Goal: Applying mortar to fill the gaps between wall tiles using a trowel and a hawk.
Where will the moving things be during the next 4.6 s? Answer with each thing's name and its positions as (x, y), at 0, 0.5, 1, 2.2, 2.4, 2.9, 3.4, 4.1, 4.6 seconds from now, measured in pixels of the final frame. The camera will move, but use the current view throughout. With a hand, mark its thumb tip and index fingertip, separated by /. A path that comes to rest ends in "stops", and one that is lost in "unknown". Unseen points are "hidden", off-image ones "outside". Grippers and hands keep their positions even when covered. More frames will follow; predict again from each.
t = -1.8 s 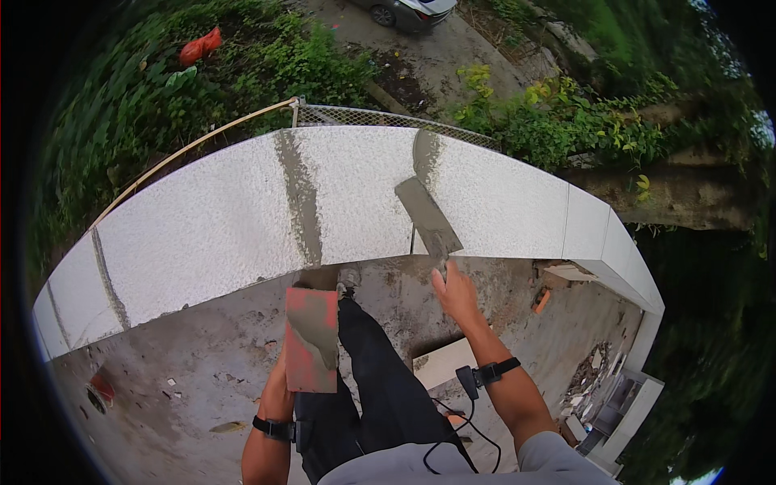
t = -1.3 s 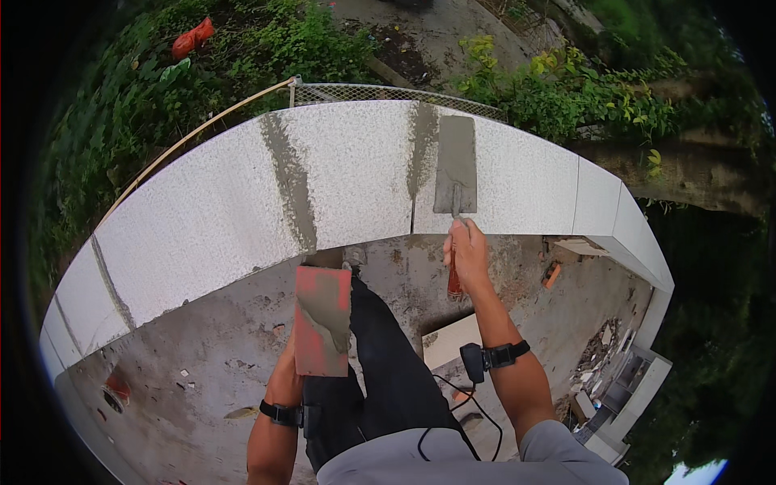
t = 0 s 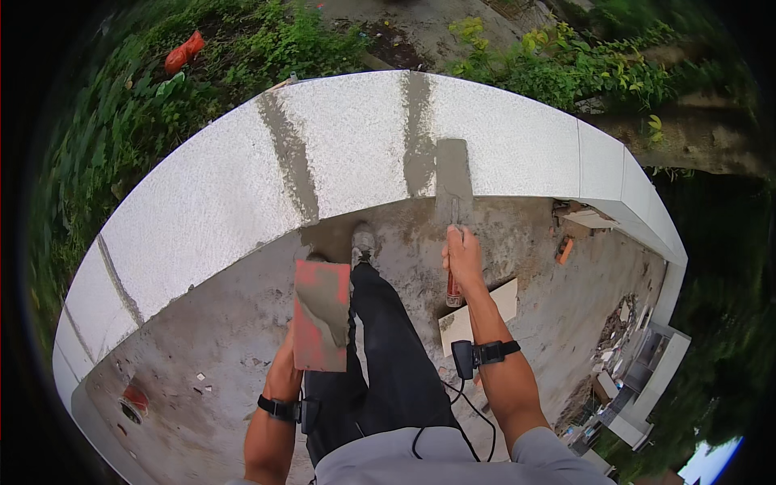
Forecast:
steel trowel with red-brown handle: (453, 194) (471, 173) (504, 238) (591, 154) (580, 144) (579, 178) (575, 199) (577, 171) (607, 151)
red hawk with yellow handle: (321, 315) (324, 304) (471, 228) (555, 236) (542, 247) (538, 247) (546, 250) (542, 252) (541, 236)
left hand: (310, 305)/(328, 298) (313, 303)/(329, 293) (495, 187)/(505, 185) (558, 225)/(560, 229) (543, 235)/(547, 240) (539, 234)/(540, 235) (545, 238)/(549, 243) (542, 238)/(545, 242) (541, 223)/(544, 226)
right hand: (452, 229)/(448, 234) (463, 213)/(471, 214) (534, 294)/(517, 310) (597, 175)/(589, 184) (584, 164)/(579, 174) (585, 200)/(578, 209) (583, 224)/(577, 232) (583, 201)/(586, 203) (605, 172)/(601, 176)

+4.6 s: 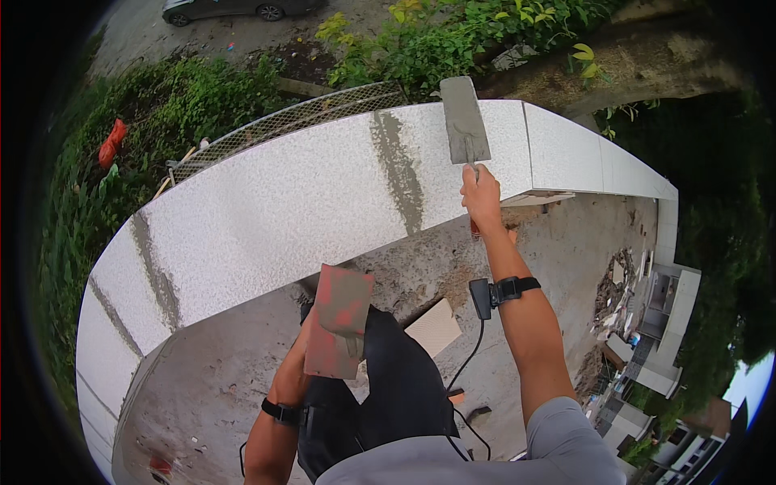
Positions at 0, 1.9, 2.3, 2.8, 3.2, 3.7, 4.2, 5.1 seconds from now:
steel trowel with red-brown handle: (466, 131) (551, 132) (538, 122) (541, 148) (527, 163) (549, 144) (548, 165) (558, 150)
red hawk with yellow handle: (338, 321) (516, 222) (487, 254) (483, 257) (485, 259) (479, 262) (482, 267) (482, 245)
left hand: (332, 306)/(347, 302) (521, 211)/(521, 212) (486, 238)/(487, 238) (487, 250)/(489, 250) (484, 246)/(490, 245) (477, 244)/(485, 244) (480, 251)/(488, 251) (482, 230)/(488, 230)
right hand: (466, 168)/(468, 174) (560, 162)/(555, 170) (540, 139)/(537, 147) (544, 170)/(541, 181) (537, 195)/(544, 196) (554, 170)/(548, 177) (549, 189)/(545, 196) (564, 181)/(558, 186)

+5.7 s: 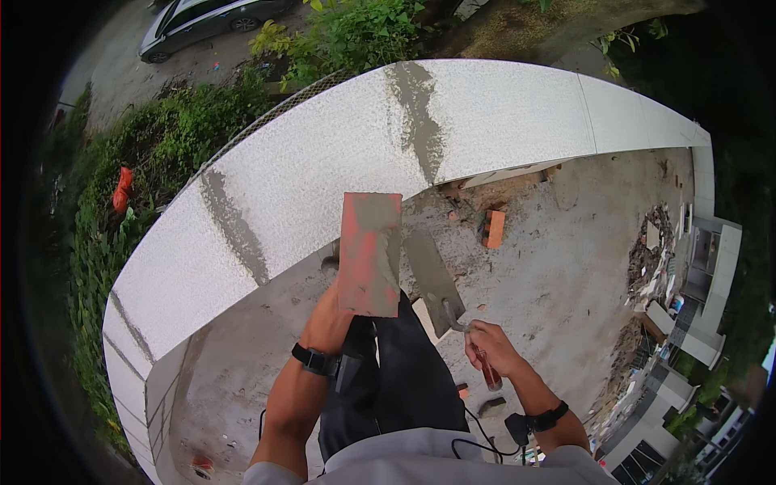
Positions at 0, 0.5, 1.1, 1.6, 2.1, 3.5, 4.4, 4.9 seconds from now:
steel trowel with red-brown handle: (439, 293) (467, 245) (465, 204) (449, 239) (289, 379) outside (183, 431) (175, 376)
red hawk with yellow handle: (370, 253) (380, 278) (366, 303) (368, 290) (266, 381) outside (217, 473) (221, 467)
left hand: (370, 251)/(382, 241) (376, 263)/(388, 258) (372, 286)/(385, 282) (370, 308)/(383, 297) (301, 401)/(311, 381) outside (214, 473)/(213, 468) (218, 466)/(214, 461)
right hand: (470, 333)/(470, 344) (477, 299)/(484, 292) (480, 238)/(481, 237) (491, 288)/(487, 292) (330, 381)/(359, 380) outside (186, 431)/(181, 432) (185, 375)/(184, 370)

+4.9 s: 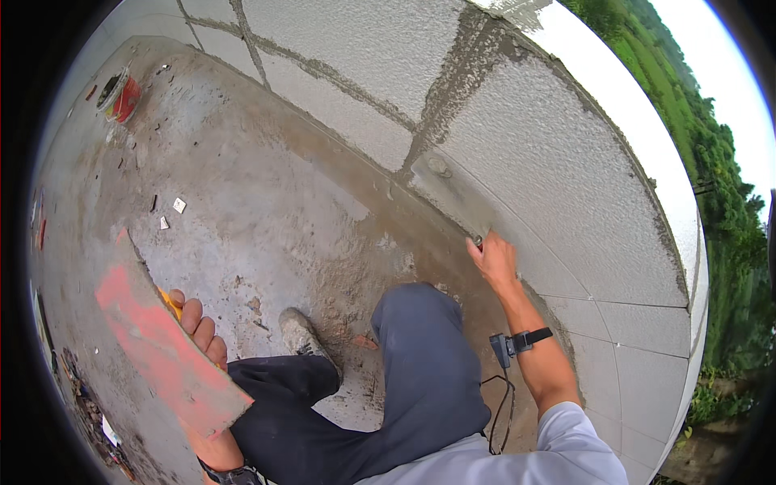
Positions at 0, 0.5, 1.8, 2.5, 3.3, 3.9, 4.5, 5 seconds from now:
steel trowel with red-brown handle: (451, 196) (466, 187) (538, 247) (559, 277) (557, 265) (581, 333) (603, 302) (617, 317)
red hawk with yellow handle: (164, 339) (161, 381) (160, 336) (168, 318) (310, 285) (314, 272) (323, 288) (337, 286)
left hand: (157, 313)/(177, 297) (143, 357)/(161, 330) (136, 318)/(167, 301) (149, 306)/(170, 275) (292, 274)/(324, 269) (326, 242)/(348, 248) (296, 347)/(318, 332) (310, 322)/(336, 310)
right hand: (471, 243)/(486, 248) (473, 238)/(487, 242) (535, 293)/(544, 298) (558, 315)/(566, 318) (557, 347)/(548, 351) (577, 360)/(586, 359) (616, 348)/(629, 346) (620, 352)/(629, 351)

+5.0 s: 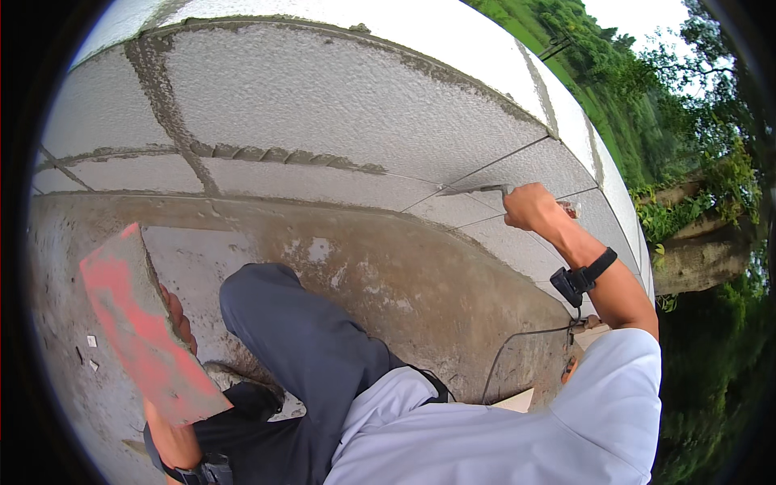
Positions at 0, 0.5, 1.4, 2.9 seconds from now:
steel trowel with red-brown handle: (481, 189) (478, 186) (422, 168) (529, 213)
red hawk with yellow handle: (148, 327) (148, 348) stops
left hand: (146, 367)/(162, 346) (140, 321)/(159, 322) (143, 326)/(166, 315) (136, 311)/(163, 322)
right hand: (509, 221)/(520, 216) (510, 216)/(525, 218) (475, 206)/(490, 195) (551, 244)/(563, 237)

